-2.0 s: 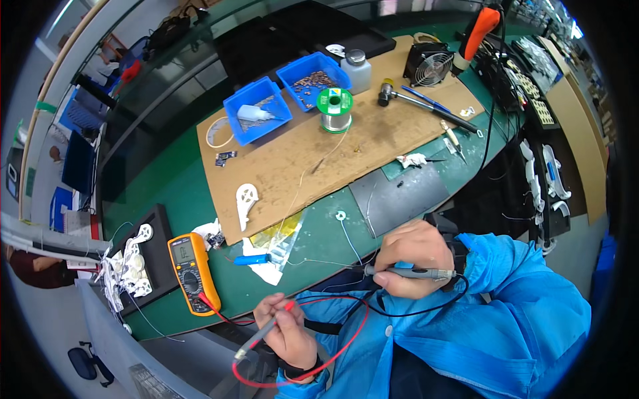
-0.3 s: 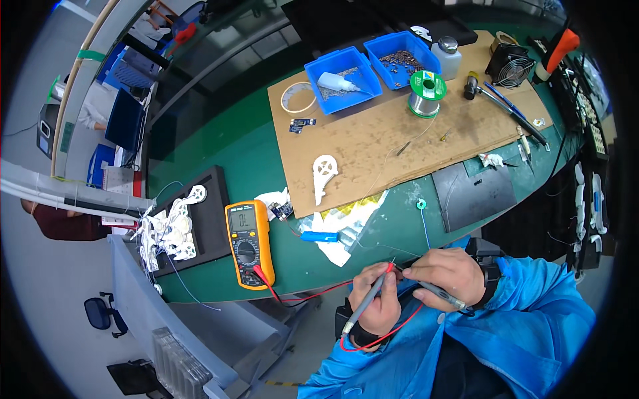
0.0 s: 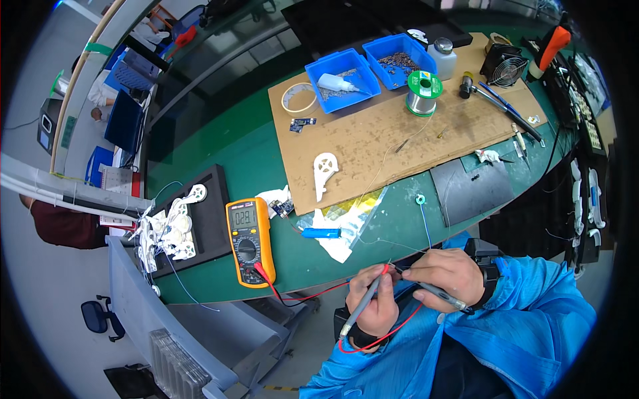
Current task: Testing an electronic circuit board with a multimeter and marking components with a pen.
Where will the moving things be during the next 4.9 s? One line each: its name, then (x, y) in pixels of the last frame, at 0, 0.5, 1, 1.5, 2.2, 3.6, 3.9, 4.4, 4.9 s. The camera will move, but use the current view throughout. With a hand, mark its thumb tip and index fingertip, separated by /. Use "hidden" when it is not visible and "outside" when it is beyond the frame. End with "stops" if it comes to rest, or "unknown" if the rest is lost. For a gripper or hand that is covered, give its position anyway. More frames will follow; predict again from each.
red multimeter probe with grey grip: (365, 300) (364, 305) (368, 299) (365, 298) (364, 299) (418, 288) (417, 288) (413, 280) (413, 277)
left hand: (386, 275)/(379, 269) (386, 279)/(378, 272) (387, 274)/(380, 266) (385, 274)/(379, 268) (385, 277)/(378, 268) (297, 279)/(295, 264) (244, 255)/(235, 241) (240, 251)/(231, 239) (237, 249)/(231, 237)
right hand: (417, 292)/(407, 274) (424, 287)/(415, 267) (417, 299)/(403, 271) (414, 298)/(400, 270) (417, 293)/(404, 266) (416, 299)/(411, 291) (415, 299)/(411, 289) (412, 292)/(408, 280) (411, 290)/(407, 278)

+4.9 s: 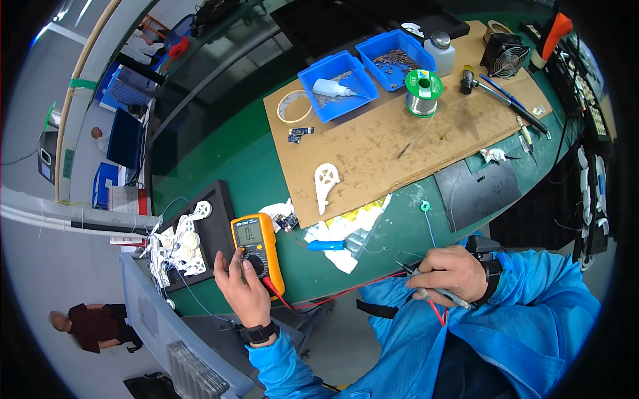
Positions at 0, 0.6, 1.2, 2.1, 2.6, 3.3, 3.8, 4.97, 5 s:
red multimeter probe with grey grip: (418, 285) (419, 287) (372, 294) (380, 314) (374, 314) (384, 322) stops
black multimeter probe with grey grip: (440, 289) (441, 291) (456, 288) (446, 294) (446, 293) (439, 301) stops
left hand: (245, 263)/(238, 251) (255, 268)/(245, 259) (380, 289)/(377, 278) (387, 308)/(384, 300) (385, 296)/(380, 288) (401, 305)/(394, 298) (402, 301)/(396, 297) stops
right hand: (418, 298)/(413, 287) (418, 298)/(414, 288) (432, 298)/(424, 266) (429, 304)/(419, 279) (426, 303)/(417, 278) (420, 312)/(411, 286) stops

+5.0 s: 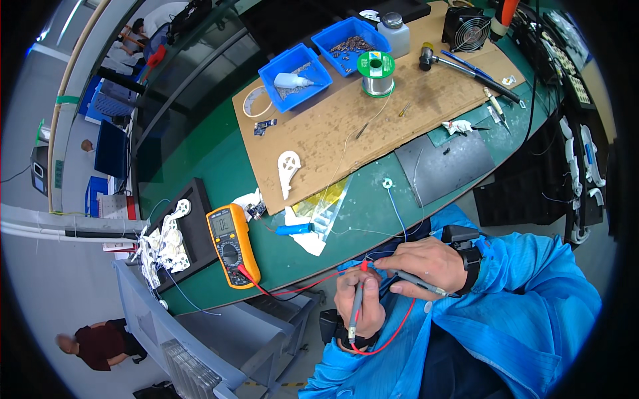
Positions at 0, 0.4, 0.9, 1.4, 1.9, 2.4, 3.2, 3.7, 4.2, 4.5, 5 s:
red multimeter probe with grey grip: (357, 299) (358, 298) (354, 293) (368, 295) (353, 297) (358, 300) (363, 297) (359, 274) (383, 235) stops
black multimeter probe with grey grip: (411, 277) (418, 275) (420, 273) (414, 256) (422, 270) (421, 277) (427, 276) (440, 188) (420, 182) (421, 189) (424, 191)
left hand: (370, 279)/(365, 276) (372, 277)/(367, 275) (363, 282)/(358, 266) (385, 273)/(377, 264) (369, 275)/(363, 265) (376, 276)/(368, 268) (378, 273)/(371, 266) (372, 255)/(363, 247) (395, 211)/(382, 210) stops
right hand: (394, 290)/(381, 265) (398, 289)/(385, 262) (401, 287)/(387, 260) (397, 270)/(384, 246) (403, 285)/(388, 257) (401, 292)/(388, 269) (409, 284)/(396, 268) (419, 193)/(413, 176) (402, 189)/(395, 177) (403, 197)/(400, 186) (406, 197)/(400, 186)

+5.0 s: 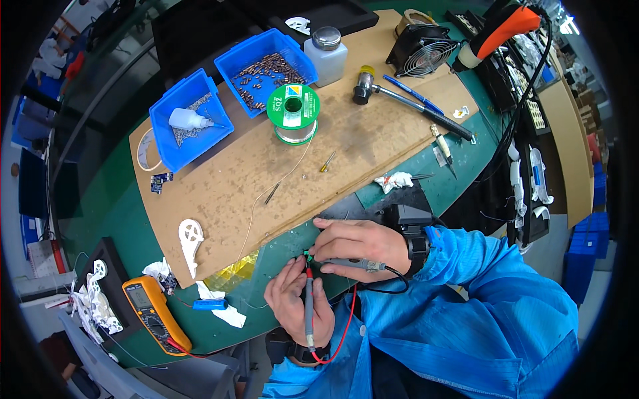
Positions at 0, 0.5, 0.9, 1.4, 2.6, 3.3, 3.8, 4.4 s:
black multimeter probe with grey grip: (350, 263) (351, 265) (351, 264) (347, 266) (360, 262) (360, 259) (363, 259) (351, 260)
right hand: (329, 270)/(321, 261) (329, 273)/(320, 263) (331, 271)/(324, 262) (327, 274)/(319, 265) (338, 265)/(329, 263) (337, 265)/(329, 259) (341, 265)/(331, 259) (331, 269)/(321, 262)

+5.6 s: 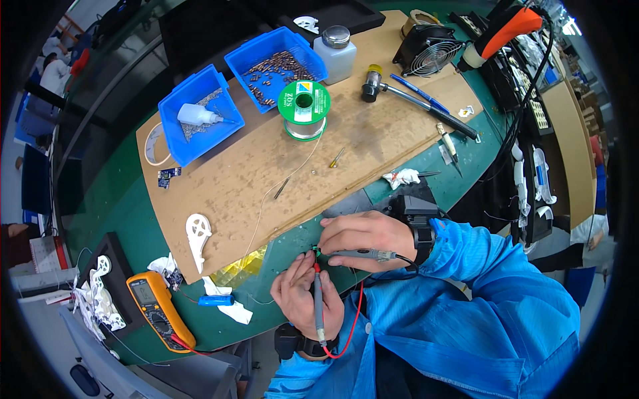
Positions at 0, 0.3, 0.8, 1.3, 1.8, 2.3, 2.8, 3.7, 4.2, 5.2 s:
black multimeter probe with grey grip: (359, 254) (353, 256) (365, 251) (353, 258) (356, 261) (358, 261) (358, 262) (366, 253) (368, 254) (382, 275)
small round green circuit board with blue wire: (316, 250) (311, 252) (319, 250) (312, 250) (314, 251) (316, 251) (315, 250) (315, 251) (318, 251) (292, 256)
right hand: (337, 262)/(327, 253) (332, 266)/(324, 256) (340, 259)/(331, 252) (332, 263)/(327, 254) (334, 266)/(331, 255) (333, 263)/(328, 256) (335, 267)/(330, 254) (340, 260)/(334, 252) (341, 259)/(335, 253) (351, 281)/(340, 274)

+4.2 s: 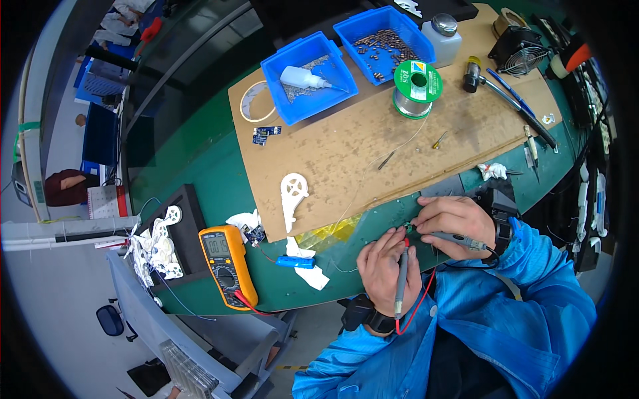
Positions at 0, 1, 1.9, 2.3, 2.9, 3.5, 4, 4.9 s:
red multimeter probe with grey grip: (401, 276) (396, 286) (398, 309) (393, 313) hidden hidden (404, 288) (402, 303)
black multimeter probe with grey grip: (453, 237) (463, 259) (458, 294) (454, 301) hidden hidden hidden (411, 296)
small round green circuit board with blue wire: (408, 226) (384, 227) stops
left hand: (411, 247)/(403, 246) (410, 258)/(398, 255) (412, 285)/(405, 280) (399, 308)/(401, 280) (433, 274)/(429, 249) (378, 301)/(387, 293) (417, 300)/(418, 287) (410, 309)/(413, 302)
right hand: (427, 239)/(425, 231) (433, 261)/(428, 251) (435, 290)/(423, 284) (426, 299)/(417, 291) (448, 311)/(456, 295) (495, 379)/(507, 365) unknown

